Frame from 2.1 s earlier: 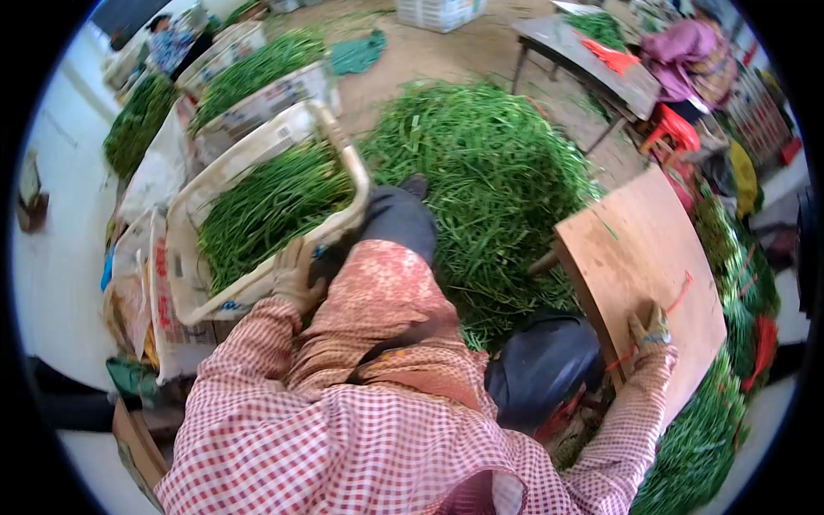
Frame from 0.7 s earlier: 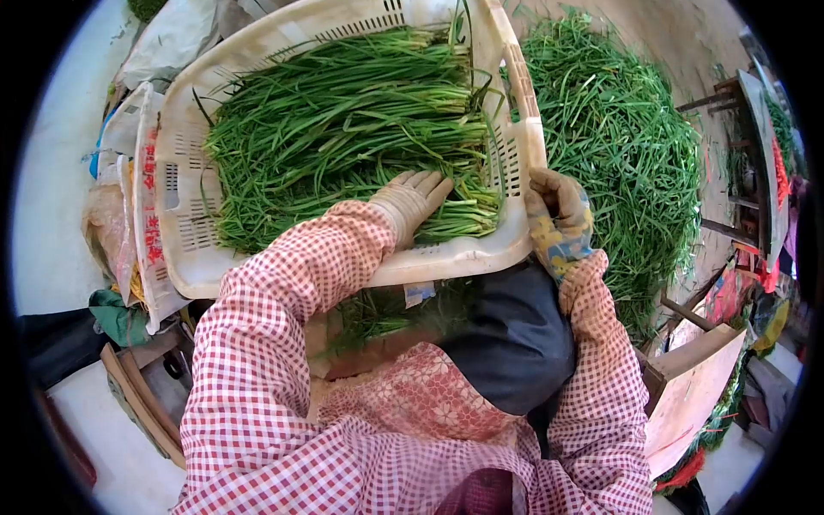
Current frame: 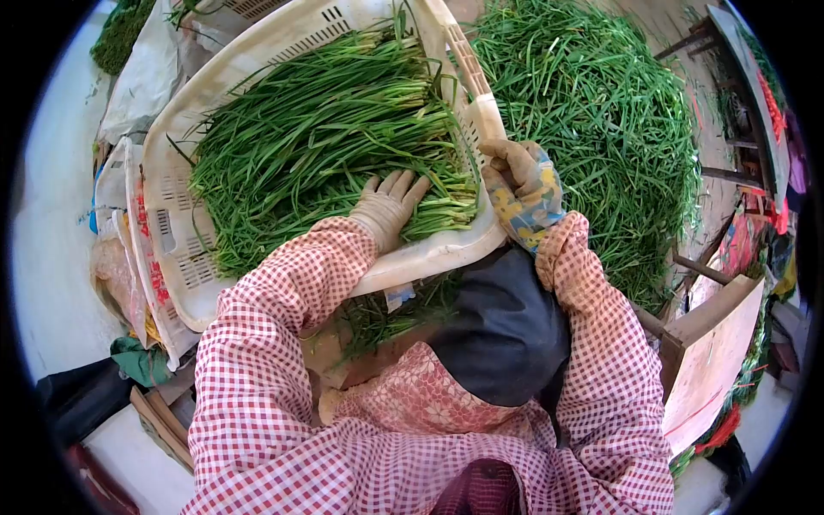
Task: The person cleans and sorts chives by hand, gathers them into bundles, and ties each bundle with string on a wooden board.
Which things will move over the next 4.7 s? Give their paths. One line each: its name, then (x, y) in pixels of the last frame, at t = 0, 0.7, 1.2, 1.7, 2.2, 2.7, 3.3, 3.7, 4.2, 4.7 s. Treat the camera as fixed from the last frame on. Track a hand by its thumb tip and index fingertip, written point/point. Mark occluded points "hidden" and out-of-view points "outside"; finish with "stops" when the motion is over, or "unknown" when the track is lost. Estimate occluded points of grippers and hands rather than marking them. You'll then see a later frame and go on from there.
bunch of chives: (376, 221) (399, 196) (393, 176) (392, 166) (359, 172) (355, 168) (362, 157) (350, 192) (338, 212) (481, 202)
left hand: (402, 243)/(423, 176) (406, 199)/(407, 171) (385, 181)/(382, 132) (380, 196)/(385, 134) (372, 235)/(340, 144) (374, 210)/(360, 131) (391, 202)/(368, 154) (323, 165)/(325, 134) (398, 185)/(417, 151) (379, 140)/(389, 123)
right hand: (493, 173)/(486, 147) (492, 175)/(484, 150) (467, 175)/(470, 153) (451, 116)/(430, 126) (405, 108)/(370, 126) (404, 91)/(384, 103) (331, 171)/(363, 102) (356, 166)/(367, 148) (323, 233)/(318, 209) (663, 185)/(684, 122)

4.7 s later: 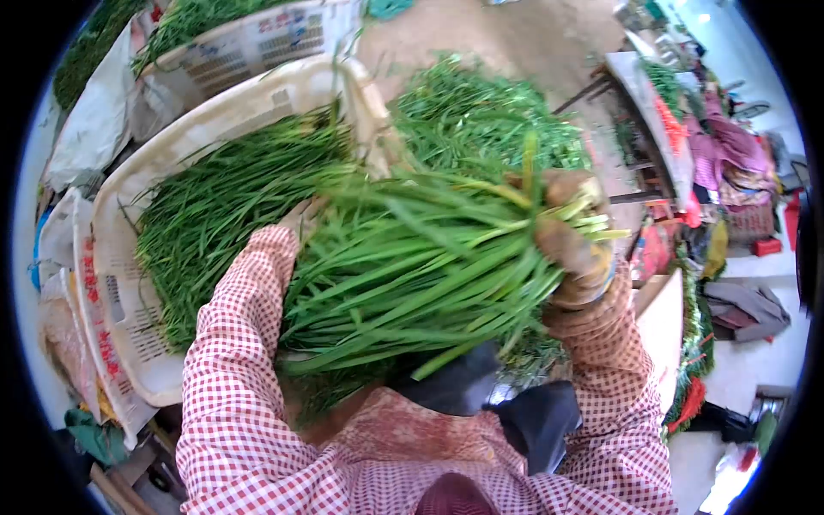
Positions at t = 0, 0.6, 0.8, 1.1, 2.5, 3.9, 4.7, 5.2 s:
bunch of chives: (431, 264) (726, 321) (665, 358) (632, 435) (721, 338) (617, 413) (574, 415) (524, 435)
left hand: (319, 219)/(324, 203) (652, 365)/(610, 328) (633, 348)/(652, 359) (599, 451)/(605, 471) (698, 332)/(696, 334) (629, 396)/(610, 394) (533, 472)/(547, 433) (474, 513)/(496, 466)
right hand: (541, 234)/(553, 194) (746, 321)/(757, 322) (658, 396)/(673, 395) (600, 461)/(607, 461) (714, 379)/(726, 346) (577, 453)/(585, 459) (630, 431)/(615, 383) (627, 365)/(614, 368)

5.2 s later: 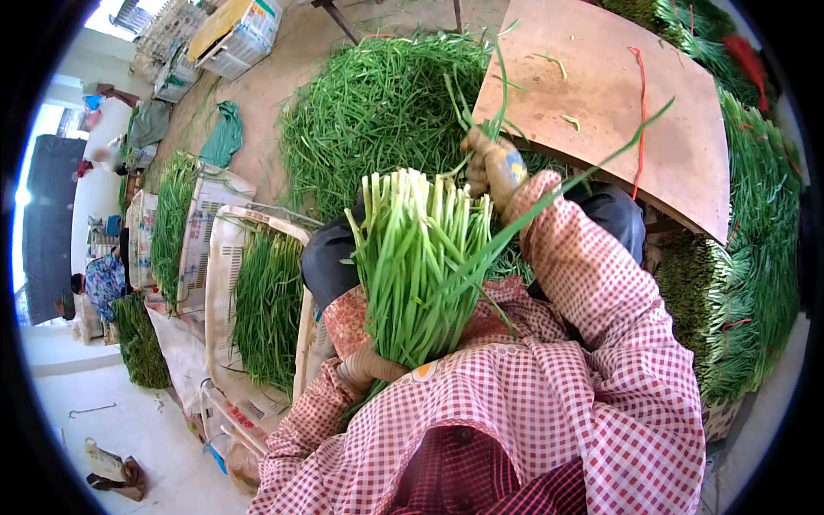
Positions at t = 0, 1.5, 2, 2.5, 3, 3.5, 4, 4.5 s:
bunch of chives: (412, 283) (433, 293) (451, 292) (449, 288) (443, 296) (451, 297) (422, 291) (418, 294)
handful of loose chive leaves: (487, 116) (429, 245) (427, 244) (439, 200) (406, 216) (433, 198) (482, 127) (501, 122)
left hand: (412, 385)/(433, 327) (429, 319)/(443, 297) (412, 303)/(445, 301) (415, 316)/(439, 300) (426, 372)/(420, 301) (425, 363)/(426, 301) (405, 400)/(419, 325) (396, 393)/(420, 334)
right hand: (476, 122)/(472, 140) (455, 261)/(447, 205) (450, 248)/(439, 228) (453, 179)/(442, 182) (431, 230)/(431, 235) (446, 239)/(435, 222) (478, 143)/(475, 163) (487, 111)/(481, 128)

